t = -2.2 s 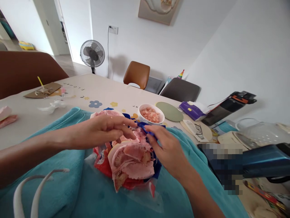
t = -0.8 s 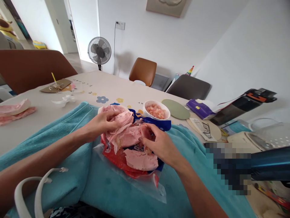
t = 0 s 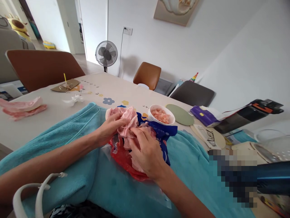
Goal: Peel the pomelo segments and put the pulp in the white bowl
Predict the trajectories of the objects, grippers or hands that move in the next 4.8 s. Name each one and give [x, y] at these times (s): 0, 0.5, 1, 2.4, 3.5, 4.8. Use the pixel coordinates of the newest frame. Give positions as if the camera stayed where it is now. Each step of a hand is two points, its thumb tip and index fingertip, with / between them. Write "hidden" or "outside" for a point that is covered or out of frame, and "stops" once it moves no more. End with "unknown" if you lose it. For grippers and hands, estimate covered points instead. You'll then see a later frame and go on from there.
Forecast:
pomelo rind wedge: [127, 121] [126, 122] [124, 130] hidden [133, 147] [132, 145]
small pink pomelo segment: [140, 136] [129, 135] [145, 127] [160, 134] [175, 130] [169, 106]
right hand: [132, 135]/[128, 130] [129, 138]/[124, 129] [145, 123]/[143, 125] [161, 126]/[159, 131] [175, 124]/[173, 128] [171, 100]/[171, 100]

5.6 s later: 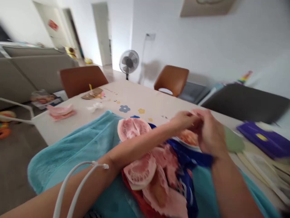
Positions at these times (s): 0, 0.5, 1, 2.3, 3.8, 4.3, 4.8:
small pink pomelo segment: [197, 119] [198, 115] [201, 121] [208, 125] [206, 127] [209, 125] [200, 123]

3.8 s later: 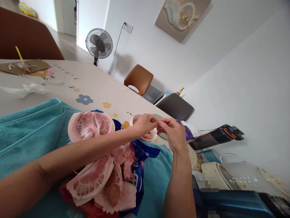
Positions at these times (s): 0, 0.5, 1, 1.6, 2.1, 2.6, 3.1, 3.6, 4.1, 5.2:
small pink pomelo segment: [157, 122] [160, 121] [154, 119] [157, 117] [155, 117] [157, 119] [155, 117] [155, 116] [159, 119] [162, 119]
left hand: [159, 124]/[157, 126] [161, 119]/[159, 123] [157, 117]/[159, 117] [160, 116]/[158, 119] [156, 117]/[157, 118] [157, 120]/[159, 121] [160, 117]/[158, 119] [157, 117]/[158, 115] [161, 120]/[158, 121] [167, 119]/[161, 118]
right hand: [158, 120]/[159, 122] [163, 117]/[163, 119] [161, 119]/[162, 118] [158, 119]/[159, 115] [156, 117]/[157, 117] [159, 119]/[160, 121] [167, 119]/[169, 120] [159, 119]/[158, 119] [161, 118]/[161, 118] [165, 116]/[166, 119]

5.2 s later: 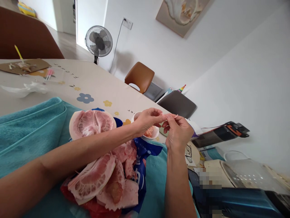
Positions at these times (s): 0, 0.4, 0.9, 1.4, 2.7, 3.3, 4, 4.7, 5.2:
small pink pomelo segment: [164, 116] [164, 116] [161, 118] [155, 115] [165, 117] [162, 117] [159, 118] [157, 116] [159, 118]
thin strip of pomelo membrane: hidden [173, 117] [175, 115] [148, 139] hidden hidden hidden hidden hidden
left hand: [169, 116]/[163, 115] [168, 118]/[170, 119] [161, 114]/[162, 116] [157, 115]/[155, 114] [172, 119]/[168, 118] [164, 117]/[162, 116] [161, 118]/[157, 117] [158, 119]/[159, 119] [160, 119]/[159, 120]
right hand: [167, 114]/[168, 117] [168, 115]/[167, 116] [176, 113]/[174, 115] [152, 141]/[147, 137] unknown

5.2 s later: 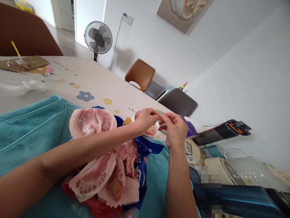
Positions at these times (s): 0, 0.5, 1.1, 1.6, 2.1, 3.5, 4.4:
right hand: [163, 115]/[165, 115] [167, 115]/[170, 117] [164, 115]/[165, 115] [164, 115]/[165, 115] [162, 116]/[160, 116] [158, 117]/[160, 117] [162, 116]/[164, 116]

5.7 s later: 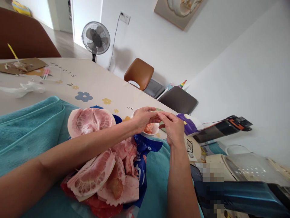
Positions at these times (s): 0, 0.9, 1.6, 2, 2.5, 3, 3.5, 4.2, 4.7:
small pink pomelo segment: [158, 114] [158, 117] [154, 113] [162, 115] [164, 115] [163, 115] [163, 115] [164, 115] [161, 115]
left hand: [159, 113]/[158, 109] [158, 117]/[157, 118] [158, 111]/[156, 112] [165, 115]/[162, 114] [164, 114]/[163, 118] [159, 116]/[161, 119] [161, 113]/[163, 118] [165, 115]/[163, 116] [155, 113]/[156, 113]
right hand: [159, 112]/[158, 113] [163, 116]/[159, 111] [162, 115]/[162, 116] [163, 115]/[161, 115] [163, 116]/[162, 117] [163, 116]/[160, 118] [166, 116]/[165, 117] stops

